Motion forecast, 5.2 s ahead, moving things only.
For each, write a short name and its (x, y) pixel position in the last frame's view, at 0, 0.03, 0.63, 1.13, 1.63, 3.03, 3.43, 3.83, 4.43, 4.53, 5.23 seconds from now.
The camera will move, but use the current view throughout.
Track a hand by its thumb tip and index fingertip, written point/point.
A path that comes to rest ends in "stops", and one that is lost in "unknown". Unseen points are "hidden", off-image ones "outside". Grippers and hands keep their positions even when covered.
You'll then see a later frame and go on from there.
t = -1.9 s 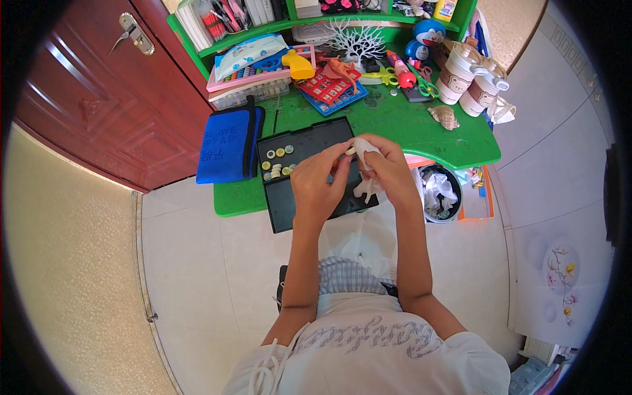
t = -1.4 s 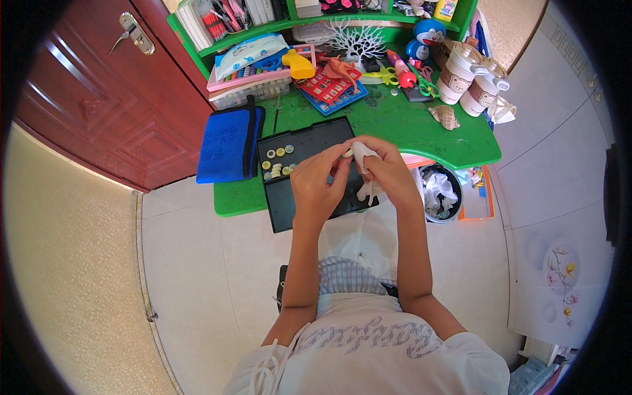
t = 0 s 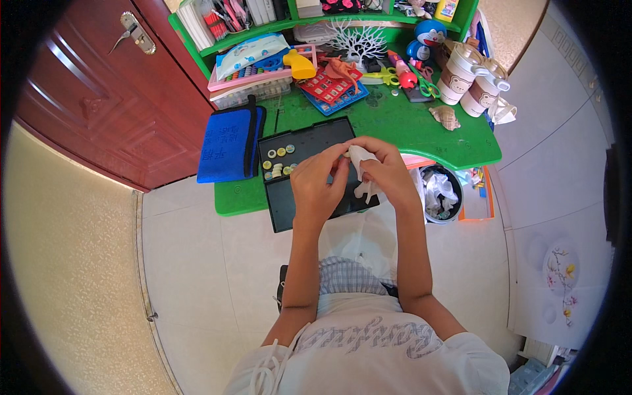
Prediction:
right hand: (353, 157)/(344, 150) (353, 157)/(344, 150) (362, 153)/(352, 143) (358, 156)/(347, 146) (360, 155)/(351, 143) (357, 156)/(351, 143) (352, 164)/(341, 151) (361, 154)/(354, 141) (356, 160)/(348, 146) (358, 158)/(350, 144) (355, 159)/(345, 148)

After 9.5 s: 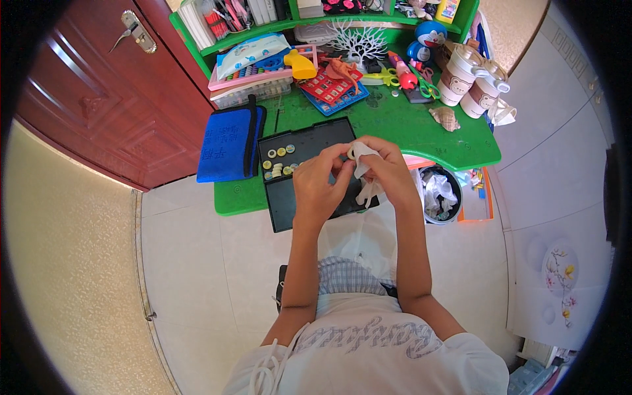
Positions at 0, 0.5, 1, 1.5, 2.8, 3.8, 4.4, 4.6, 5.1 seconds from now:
right hand: (358, 154)/(350, 152) (351, 166)/(347, 154) (357, 153)/(348, 155) (356, 160)/(350, 157) (357, 155)/(348, 155) unknown

